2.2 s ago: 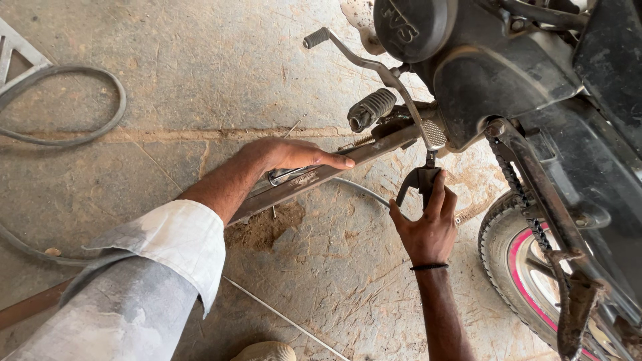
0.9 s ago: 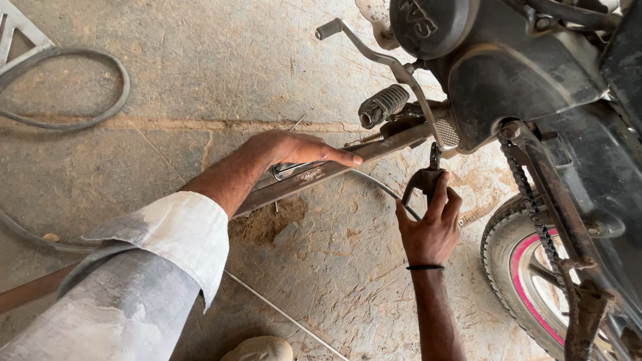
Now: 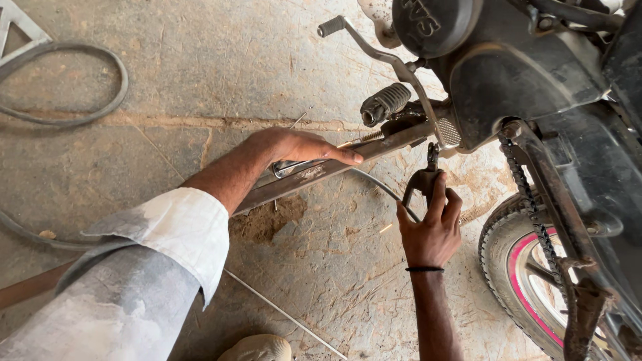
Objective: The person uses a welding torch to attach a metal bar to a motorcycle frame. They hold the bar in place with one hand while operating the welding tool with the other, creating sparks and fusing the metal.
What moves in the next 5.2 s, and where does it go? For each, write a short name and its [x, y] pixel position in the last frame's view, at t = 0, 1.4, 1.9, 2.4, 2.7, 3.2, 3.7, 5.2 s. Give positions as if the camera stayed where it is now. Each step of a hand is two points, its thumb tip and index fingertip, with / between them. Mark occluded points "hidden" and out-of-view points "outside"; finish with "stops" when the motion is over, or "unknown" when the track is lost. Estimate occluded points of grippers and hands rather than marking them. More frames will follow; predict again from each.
left hand: [355, 162]/[345, 159] [357, 161]/[350, 160] [358, 165]/[337, 157] [358, 163]/[326, 128] [358, 162]/[324, 126] [358, 162]/[324, 126] [360, 162]/[324, 125] [360, 165]/[326, 130]
right hand: [398, 206]/[445, 175] [400, 206]/[447, 174] [403, 200]/[461, 173] [401, 202]/[459, 172] [401, 202]/[459, 171] [402, 201]/[462, 172] [407, 204]/[447, 170] [408, 205]/[443, 175]

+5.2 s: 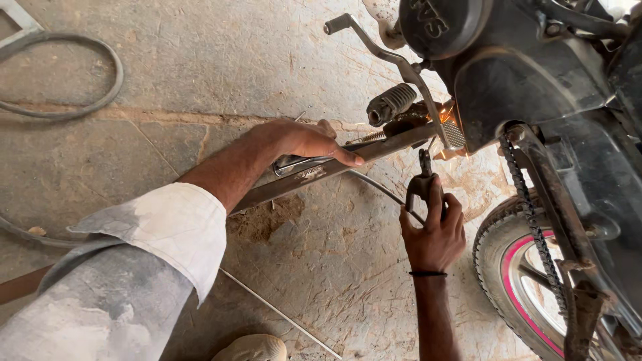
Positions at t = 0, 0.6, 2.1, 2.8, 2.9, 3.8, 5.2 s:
black welding electrode holder: [423, 187] [427, 180] [441, 183] [432, 179] [432, 179] [435, 180] [447, 181]
left hand: [358, 165]/[324, 129] [358, 165]/[324, 124] [360, 165]/[327, 141] [359, 164]/[325, 125] [358, 164]/[324, 126] [360, 165]/[340, 155] [360, 165]/[335, 150]
right hand: [404, 207]/[440, 177] [405, 208]/[442, 175] [410, 200]/[462, 173] [406, 206]/[449, 172] [406, 207]/[449, 173] [404, 206]/[454, 172] [414, 194]/[469, 174]

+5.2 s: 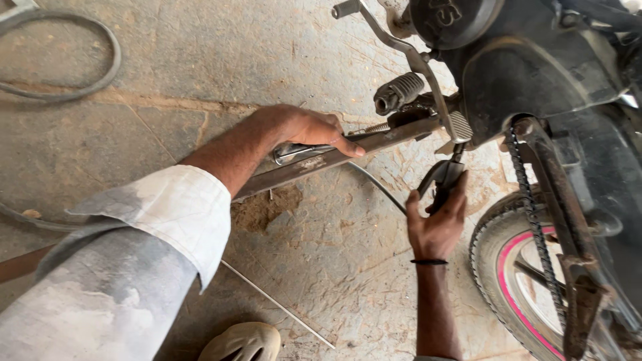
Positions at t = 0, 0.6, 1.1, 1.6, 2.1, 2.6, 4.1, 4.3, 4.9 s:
black welding electrode holder: [446, 176] [433, 175] [432, 182] [442, 177] [436, 178] [435, 180] [438, 175] stops
right hand: [413, 188]/[469, 170] [412, 197]/[449, 170] [398, 203]/[449, 181] [404, 197]/[461, 176] [403, 198]/[449, 176] [402, 199]/[452, 175] [402, 197]/[456, 170] [400, 198]/[452, 174] [402, 196]/[455, 170]

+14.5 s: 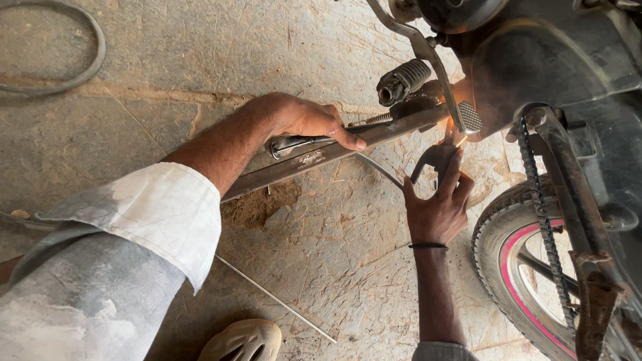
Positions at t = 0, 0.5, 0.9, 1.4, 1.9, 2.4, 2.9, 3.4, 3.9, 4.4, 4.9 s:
black welding electrode holder: [441, 157] [435, 168] [440, 160] [442, 158] [442, 158] [437, 165] [444, 157] [444, 158] [422, 228] [334, 296] [339, 306]
left hand: [361, 148]/[334, 129] [361, 148]/[333, 129] [362, 150]/[335, 132] [359, 151]/[334, 130] [359, 150]/[333, 131] [360, 149]/[334, 130] [360, 148]/[333, 131] [357, 150]/[334, 135] [360, 152]/[335, 135] [355, 148]/[332, 132] [335, 227]/[328, 174]
right hand: [405, 182]/[463, 151] [401, 189]/[456, 160] [403, 180]/[460, 150] [405, 182]/[461, 152] [404, 180]/[462, 150] [403, 186]/[458, 160] [406, 180]/[464, 151] [406, 177]/[459, 162] [421, 228]/[437, 204] [351, 266]/[342, 269] [342, 297]/[336, 289]

